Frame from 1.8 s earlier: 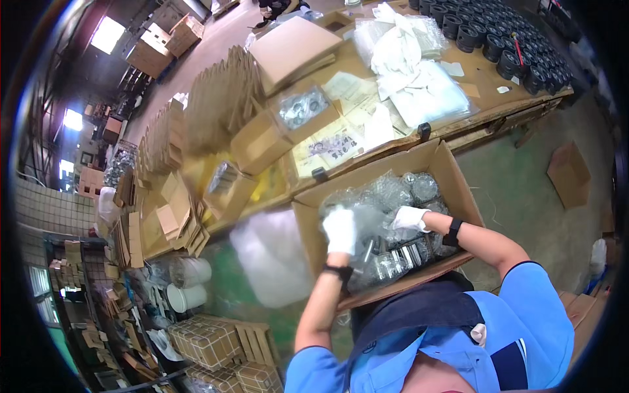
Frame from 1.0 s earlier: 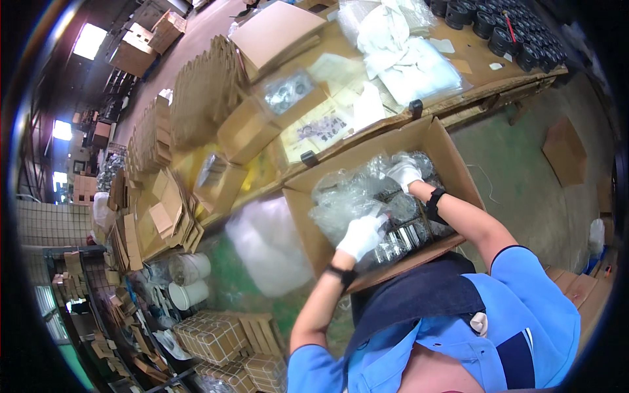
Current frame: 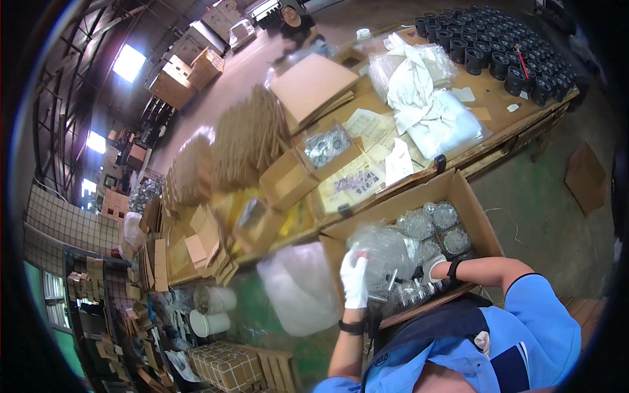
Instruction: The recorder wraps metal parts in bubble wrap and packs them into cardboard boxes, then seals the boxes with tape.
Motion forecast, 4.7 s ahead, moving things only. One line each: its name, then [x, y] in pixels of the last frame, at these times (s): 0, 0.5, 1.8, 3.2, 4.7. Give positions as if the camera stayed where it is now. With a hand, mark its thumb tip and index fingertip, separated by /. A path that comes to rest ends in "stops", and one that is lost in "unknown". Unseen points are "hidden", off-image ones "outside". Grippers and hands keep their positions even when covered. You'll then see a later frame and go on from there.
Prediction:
bubble wrap sheet: [379, 255] [381, 257] [382, 265] [422, 258] [433, 253]
shiny metal pin: [430, 287] [427, 284] [422, 284] [418, 251] [433, 253]
left hand: [366, 257]/[366, 251] [365, 256]/[364, 246] [365, 257]/[362, 248] [416, 260]/[412, 243] [474, 264]/[479, 259]
right hand: [426, 285]/[430, 273] [427, 284]/[428, 270] [419, 277]/[423, 276] [416, 243]/[413, 253] [445, 238]/[448, 236]

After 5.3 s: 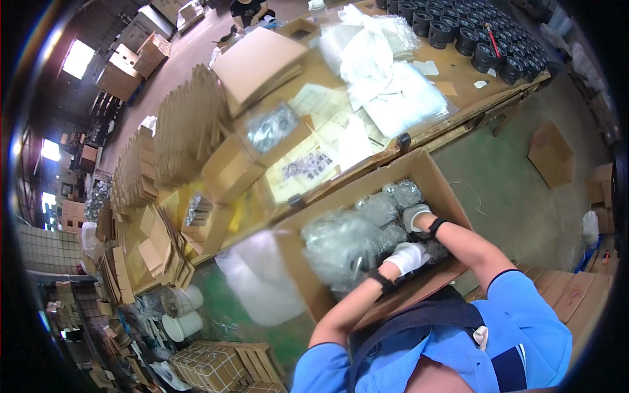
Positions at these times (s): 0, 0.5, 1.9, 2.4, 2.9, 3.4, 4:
bubble wrap sheet: hidden hidden [347, 238] [329, 252] [348, 264] [334, 256] [367, 260]
shiny metal pin: hidden hidden hidden hidden hidden [398, 264] [360, 240]
left hand: [432, 254]/[428, 250] [390, 263]/[390, 253] [345, 238]/[349, 234] [296, 252]/[301, 250] [330, 259]/[330, 255] [317, 263]/[319, 259] [341, 238]/[358, 226]
right hand: [410, 224]/[411, 221] [402, 220]/[402, 217] [374, 249]/[375, 242] [433, 187]/[432, 191] [403, 262]/[405, 259] [409, 265]/[403, 256] [361, 249]/[354, 233]

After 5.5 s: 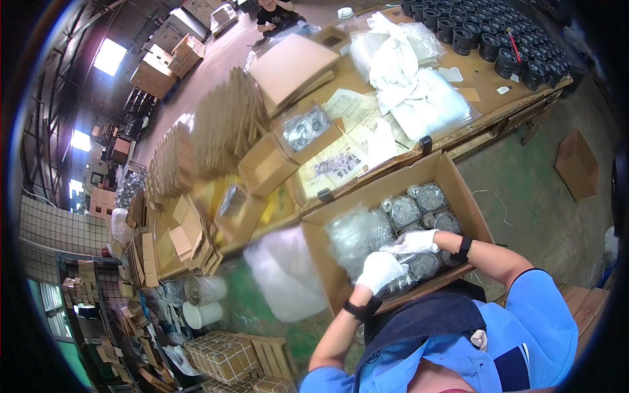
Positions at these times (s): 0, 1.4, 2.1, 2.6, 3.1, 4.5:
bubble wrap sheet: [395, 251] [412, 242] hidden hidden hidden hidden
shiny metal pin: [395, 251] [412, 242] hidden hidden hidden hidden
bubble wrap sheet: hidden hidden [357, 237] [383, 228] [403, 234] [411, 210]
left hand: [406, 267]/[399, 254] [440, 261]/[441, 255] [352, 237]/[353, 234] [364, 246]/[360, 248] [389, 246]/[386, 229] [318, 265]/[320, 264]
right hand: [392, 247]/[392, 248] [404, 238]/[406, 239] [387, 224]/[399, 221] [395, 223]/[403, 223] [401, 226]/[392, 226] [394, 234]/[400, 221]

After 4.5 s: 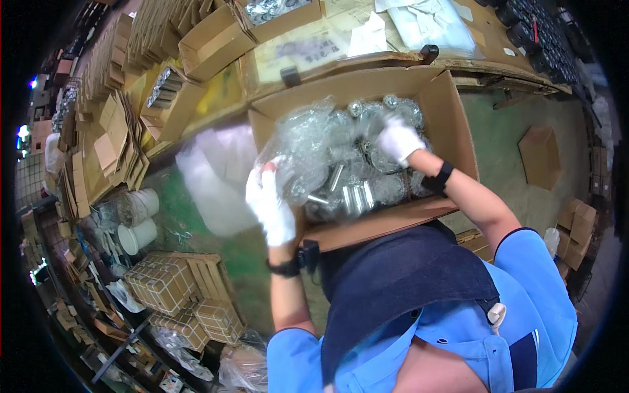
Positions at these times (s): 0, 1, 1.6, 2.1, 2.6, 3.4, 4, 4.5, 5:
bubble wrap sheet: [293, 157] [325, 175] [337, 173] [378, 183] [381, 150] [394, 187] [378, 193] hidden hidden
shiny metal pin: [369, 195] [369, 195] [380, 138] [371, 153] [385, 148] [395, 185] [378, 192] hidden hidden
bubble wrap sheet: hidden hidden hidden hidden hidden hidden hidden [295, 146] [314, 184]
left hand: [264, 173]/[267, 172] [304, 162]/[302, 158] [317, 163]/[324, 156] [358, 161]/[363, 153] [379, 169]/[378, 145] [401, 212]/[389, 208] [406, 215]/[404, 213] [303, 156]/[299, 150] [281, 158]/[287, 155]
right hand: [359, 145]/[366, 132] [346, 176]/[363, 176] [374, 155]/[380, 151] [369, 147]/[353, 153] [382, 142]/[370, 146] [384, 187]/[380, 182] [372, 190]/[376, 187] [363, 187]/[375, 183] [329, 168]/[328, 166]

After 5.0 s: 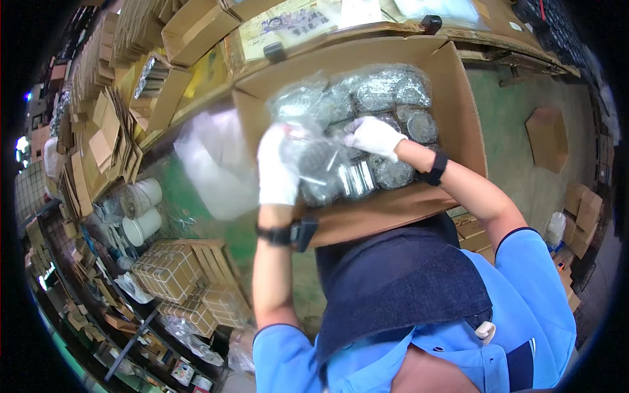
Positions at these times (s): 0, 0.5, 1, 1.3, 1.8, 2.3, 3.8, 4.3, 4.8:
bubble wrap sheet: [316, 157] [297, 191] [380, 171] [379, 164] [367, 159] [362, 134] hidden hidden hidden
shiny metal pin: [334, 157] [353, 130] [367, 119] [353, 140] [367, 161] [362, 134] hidden hidden hidden
bubble wrap sheet: hidden hidden hidden hidden hidden [310, 113] [328, 130] [345, 158] [391, 193]
shiny metal pin: [367, 177] [367, 177] hidden hidden hidden hidden [372, 175] [387, 123] [386, 155]
left hand: [281, 128]/[288, 125] [274, 187]/[267, 165] [351, 157]/[363, 143] [344, 154]/[355, 147] [374, 172]/[366, 163] [379, 159]/[364, 156] [306, 111]/[305, 100] [318, 136]/[324, 123] [376, 153]/[382, 142]
right hand: [334, 140]/[333, 137] [348, 145]/[349, 139] [373, 115]/[361, 113] [352, 130]/[342, 137] [361, 147]/[370, 146] [349, 134]/[346, 127] [367, 174]/[362, 171] [378, 144]/[381, 132] [376, 129]/[365, 140]

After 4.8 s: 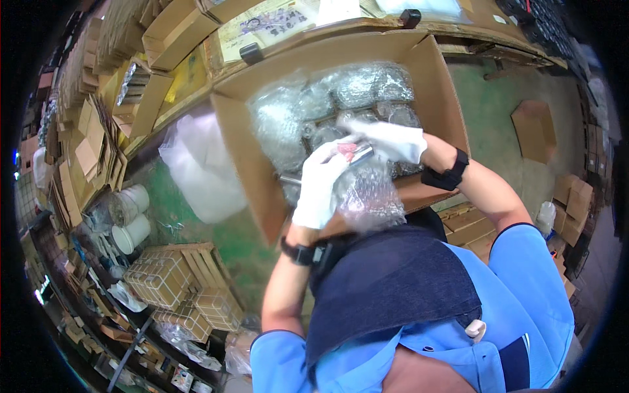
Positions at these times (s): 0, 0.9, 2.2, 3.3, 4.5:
bubble wrap sheet: [369, 191] [372, 152] [411, 161] hidden hidden
shiny metal pin: [358, 154] [372, 151] [410, 160] hidden hidden
bubble wrap sheet: hidden hidden [284, 125] [283, 169] [347, 193]
shiny metal pin: hidden hidden hidden [318, 139] [343, 158]
left hand: [349, 153]/[355, 141] [374, 165]/[363, 152] [403, 162]/[396, 162] [269, 135]/[272, 133] [329, 154]/[336, 147]
right hand: [348, 128]/[339, 140] [363, 129]/[369, 127] [396, 157]/[400, 155] [316, 153]/[322, 146] [332, 114]/[323, 132]

